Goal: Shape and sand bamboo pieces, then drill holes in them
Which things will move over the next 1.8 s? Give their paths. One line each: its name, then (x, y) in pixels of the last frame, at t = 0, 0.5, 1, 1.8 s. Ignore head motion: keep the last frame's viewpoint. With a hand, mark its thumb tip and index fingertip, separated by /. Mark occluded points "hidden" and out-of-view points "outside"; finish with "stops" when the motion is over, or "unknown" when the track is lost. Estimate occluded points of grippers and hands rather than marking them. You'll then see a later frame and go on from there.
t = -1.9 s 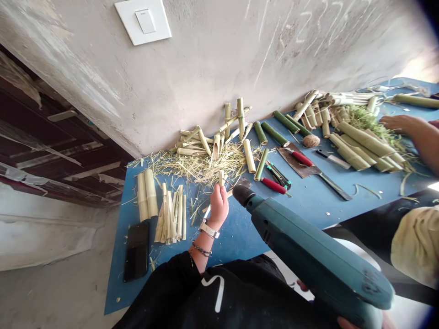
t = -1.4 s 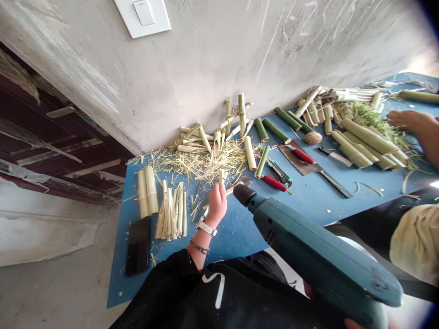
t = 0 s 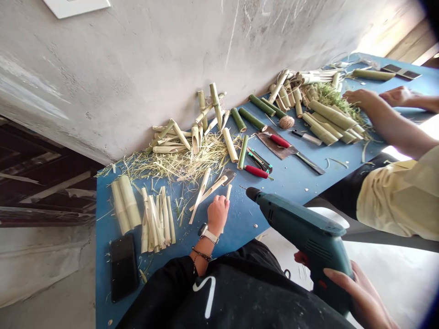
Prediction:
teal electric drill: (305, 232) (307, 234) (297, 233) (283, 218)
thin pale bamboo stick: (226, 204) (227, 205) (232, 210) (235, 211)
right hand: (324, 264)/(303, 256) (328, 269)/(307, 263) (319, 268)/(311, 267) (298, 249)/(292, 251)

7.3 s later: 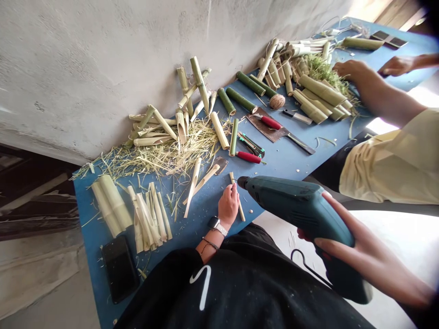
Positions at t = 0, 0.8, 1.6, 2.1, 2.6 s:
teal electric drill: (296, 205) (299, 201) (289, 207) stops
left hand: (237, 194)/(238, 185) (234, 186)/(231, 185) stops
right hand: (316, 233)/(321, 191) (312, 228)/(318, 187) (305, 230)/(310, 190) (300, 233)/(306, 192) (302, 233)/(306, 193)

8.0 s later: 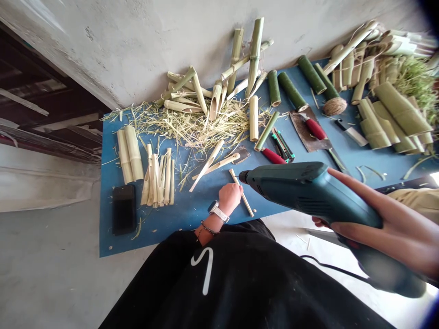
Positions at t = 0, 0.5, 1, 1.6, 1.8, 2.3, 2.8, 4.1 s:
teal electric drill: hidden (304, 188) (303, 187) (302, 185) (302, 188) (300, 184) (302, 180) (299, 198)
left hand: (240, 186)/(237, 194) (242, 187)/(235, 191) (237, 182)/(232, 186) (237, 181)/(233, 187) (237, 181)/(233, 186) (237, 182)/(233, 186) (238, 181)/(234, 186) (237, 187)/(234, 193)

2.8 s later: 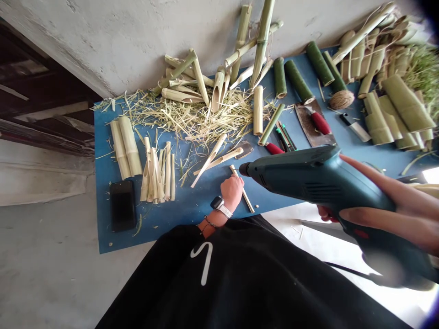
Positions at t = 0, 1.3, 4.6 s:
teal electric drill: (316, 179) (311, 198) (315, 250)
left hand: (240, 177)/(236, 182) (240, 183)/(236, 189) (270, 188)/(284, 197)
right hand: (336, 209)/(329, 160) (334, 231)/(335, 178) (326, 230)/(294, 206)

